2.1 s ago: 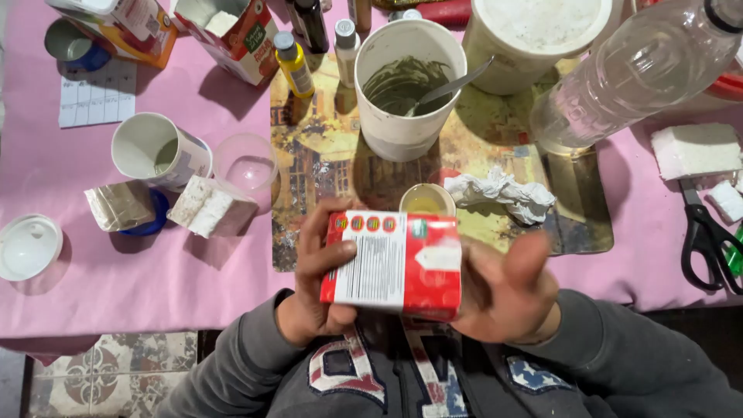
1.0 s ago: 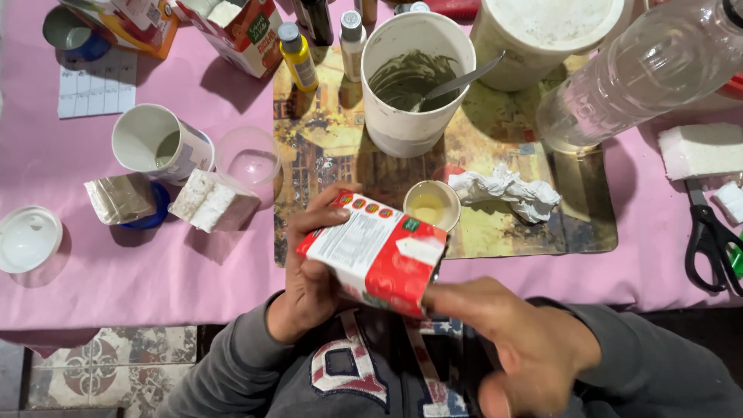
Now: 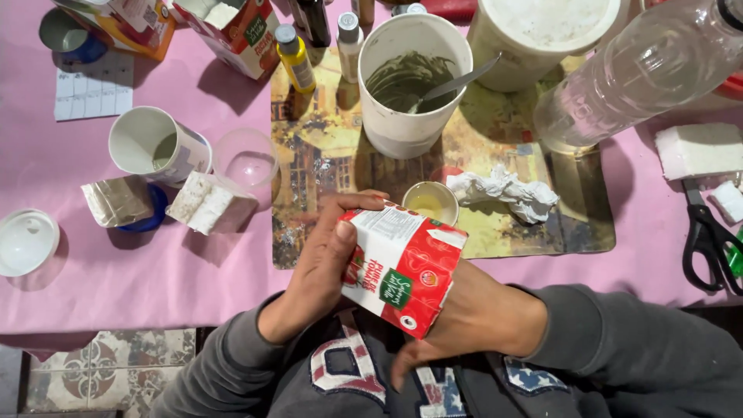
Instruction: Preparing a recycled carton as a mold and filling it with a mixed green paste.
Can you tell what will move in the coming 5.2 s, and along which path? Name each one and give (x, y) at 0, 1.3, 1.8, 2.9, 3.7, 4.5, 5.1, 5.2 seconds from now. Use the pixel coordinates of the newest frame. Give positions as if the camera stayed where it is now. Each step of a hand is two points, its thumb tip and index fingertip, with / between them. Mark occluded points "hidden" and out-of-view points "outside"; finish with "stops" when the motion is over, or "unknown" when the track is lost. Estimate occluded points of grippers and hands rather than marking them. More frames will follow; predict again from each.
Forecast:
red and white cut-open tomato puree carton: (401, 265) (385, 253) (381, 254) (362, 249) (381, 171) (364, 209) (368, 216) (353, 210)
left hand: (345, 224)/(377, 206) (322, 249)/(352, 208) (325, 262)/(346, 215) (316, 175)/(366, 195) (284, 130)/(357, 95) (312, 112)/(384, 146) (302, 131)/(368, 155) (286, 128)/(354, 147)
right hand: (390, 389)/(349, 285) (474, 299)/(372, 277) (486, 342)/(367, 261) (425, 326)/(409, 294) (357, 277)/(372, 251) (437, 275)/(420, 236) (482, 282)/(456, 246) (480, 296)/(481, 242)

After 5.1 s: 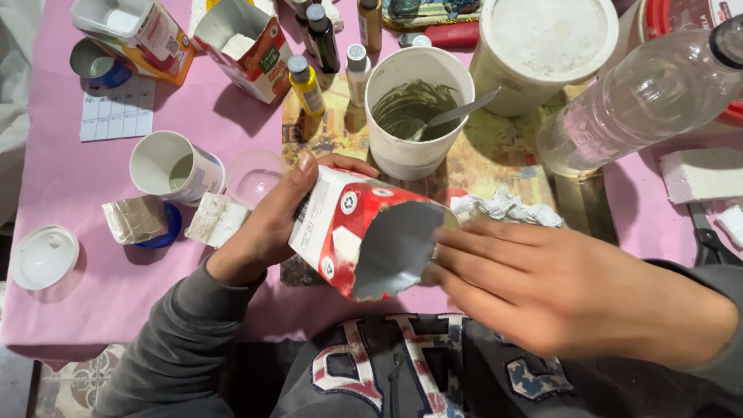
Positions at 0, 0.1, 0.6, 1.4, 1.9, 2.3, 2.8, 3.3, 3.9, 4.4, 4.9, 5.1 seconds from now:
red and white cut-open tomato puree carton: (369, 232) (355, 226) (359, 231) (361, 228) (365, 240) (360, 253) (376, 250) (387, 252) (393, 249) (378, 241) (394, 252) (404, 257)
left hand: (307, 153)/(370, 174) (292, 149)/(356, 167) (292, 158)/(356, 172) (299, 160)/(355, 171) (316, 173)/(361, 184) (307, 178)/(362, 192) (326, 176)/(374, 189) (328, 192)/(384, 190) (339, 223)/(374, 183) (324, 222)/(352, 174) (344, 231)/(371, 185) (359, 243)/(381, 191)
right hand: (478, 298)/(452, 264) (476, 313)/(477, 260) (421, 285)/(424, 245) (521, 168)/(473, 202) (420, 328)/(408, 267) (419, 361)/(413, 277) (406, 375)/(421, 280) (442, 342)/(461, 327) (539, 276)/(383, 265) (528, 399)/(382, 303) (508, 412)/(383, 303) (515, 413)/(365, 295)

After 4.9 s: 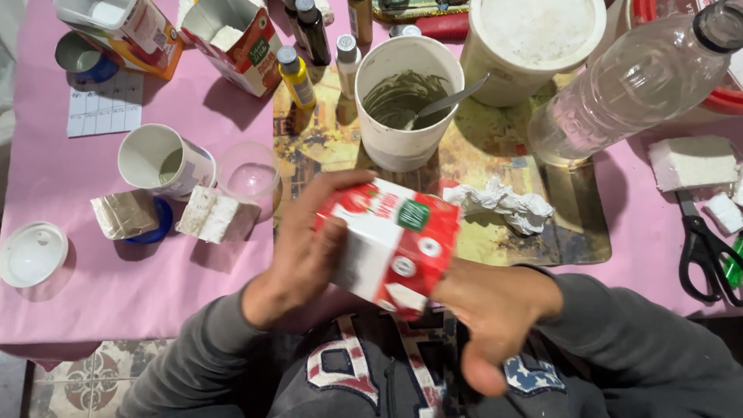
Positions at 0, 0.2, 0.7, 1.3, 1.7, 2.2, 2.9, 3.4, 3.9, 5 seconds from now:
red and white cut-open tomato puree carton: (388, 245) (398, 249) (388, 242) (386, 239) (387, 243) (397, 242) (399, 240) (402, 246) (406, 254) (408, 252)
left hand: (338, 223)/(365, 180) (353, 235)/(374, 185) (349, 293)/(348, 190) (358, 295)/(349, 195) (362, 239)/(356, 158) (399, 283)/(372, 211) (403, 278)/(372, 212) (408, 287)/(378, 217) (406, 294)/(377, 223) (402, 302)/(382, 234)
right hand: (502, 399)/(378, 296) (509, 399)/(360, 289) (570, 337)/(385, 277) (530, 272)/(430, 261) (426, 288)/(404, 247) (549, 249)/(369, 241) (461, 259)/(373, 244) (421, 318)/(385, 268) (430, 319)/(404, 259) (581, 275)/(393, 247)

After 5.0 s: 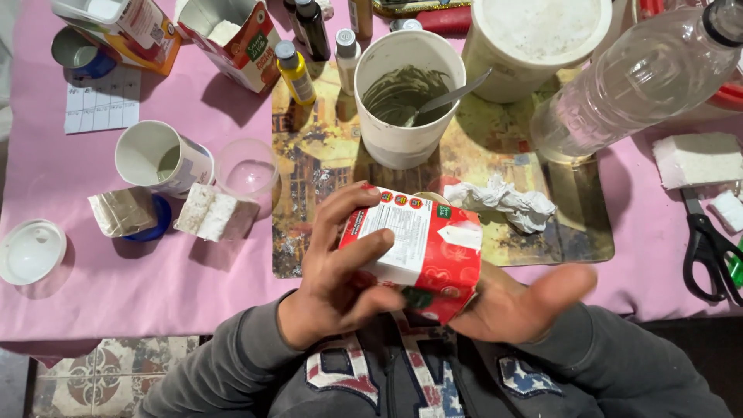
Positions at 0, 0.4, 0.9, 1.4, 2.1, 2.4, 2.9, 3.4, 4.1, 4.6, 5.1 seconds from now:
red and white cut-open tomato puree carton: (410, 252) (401, 263) (399, 271) (403, 285) (395, 266) (395, 282) (395, 258) (389, 269) (390, 261) (398, 273) (403, 278)
left hand: (403, 303)/(383, 233) (371, 298)/(372, 225) (361, 295)/(371, 221) (370, 299)/(384, 230) (360, 275)/(372, 215) (349, 271)/(377, 218) (350, 263)/(369, 208) (339, 257)/(367, 207) (338, 245)/(368, 201) (346, 252)/(381, 211) (362, 248)/(386, 212)
right hand: (587, 276)/(395, 247) (498, 345)/(369, 293) (464, 414)/(356, 304) outside/(376, 337) (425, 386)/(345, 299) (407, 415)/(354, 319) (421, 355)/(343, 289) (392, 414)/(344, 290) (400, 404)/(344, 285) (386, 406)/(347, 295) (393, 412)/(351, 303)

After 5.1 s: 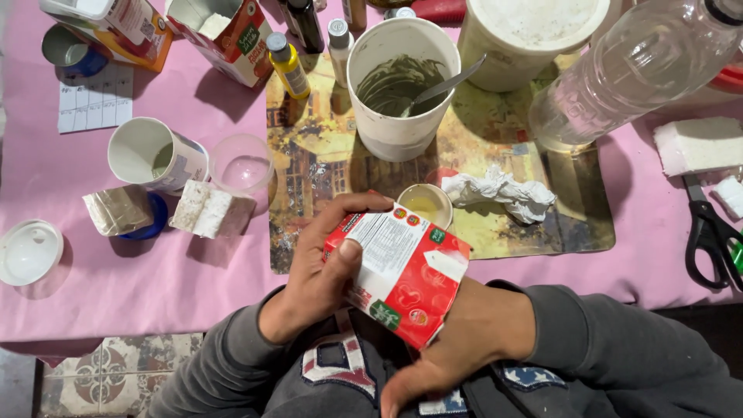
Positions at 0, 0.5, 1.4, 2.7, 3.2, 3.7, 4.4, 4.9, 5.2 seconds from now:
red and white cut-open tomato puree carton: (398, 273) (388, 274) (384, 254) (373, 248) (351, 243) (341, 240) (344, 246) (350, 244) (345, 248)
left hand: (355, 243)/(380, 206) (327, 282)/(363, 212) (324, 171)/(386, 185) (296, 172)/(361, 176) (271, 172)/(342, 173) (264, 165)/(331, 172) (264, 170)/(332, 178) (272, 167)/(342, 176) (269, 166)/(341, 176)
right hand: (390, 409)/(346, 300) outside/(361, 318) (454, 304)/(430, 272) (389, 349)/(392, 305) (415, 332)/(410, 302) (416, 338)/(379, 266) (413, 317)/(386, 270) (419, 335)/(388, 274) (411, 352)/(400, 290)

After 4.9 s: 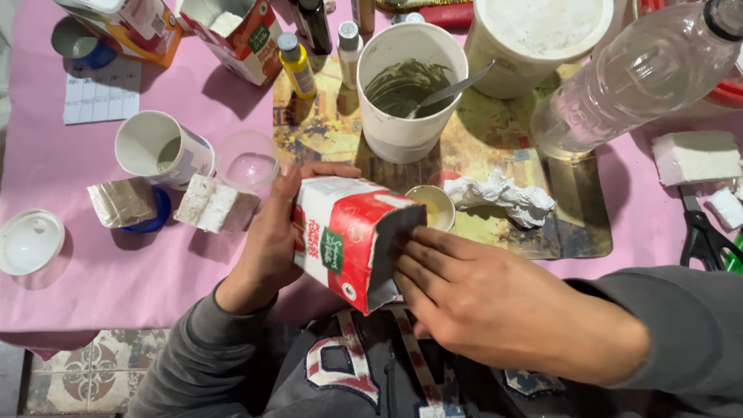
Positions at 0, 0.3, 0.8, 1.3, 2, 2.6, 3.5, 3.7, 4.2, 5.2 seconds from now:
red and white cut-open tomato puree carton: (358, 240) (353, 244) (374, 239) (374, 235) (356, 239) (348, 239) (316, 205) (297, 185) (327, 192) (337, 191)
crumpled white paper towel: (500, 195) (500, 195) (500, 195) (500, 195) (500, 195) (500, 195) (500, 195) (494, 191) (520, 175) (435, 266)
left hand: (284, 163)/(350, 174) (280, 161)/(349, 174) (302, 160)/(370, 166) (296, 218)/(350, 176) (282, 243)/(340, 192) (267, 179)/(335, 175) (226, 184)/(293, 162) (314, 247)/(281, 183) (368, 234)/(336, 177) (440, 283)/(440, 227)
right hand: (424, 330)/(395, 270) (416, 347)/(406, 286) (403, 322)/(377, 249) (479, 207)/(361, 236) (521, 307)/(409, 287) (416, 414)/(359, 261) (554, 200)/(564, 176) (519, 208)/(524, 186) (533, 191)/(552, 171) (498, 259)/(481, 241)

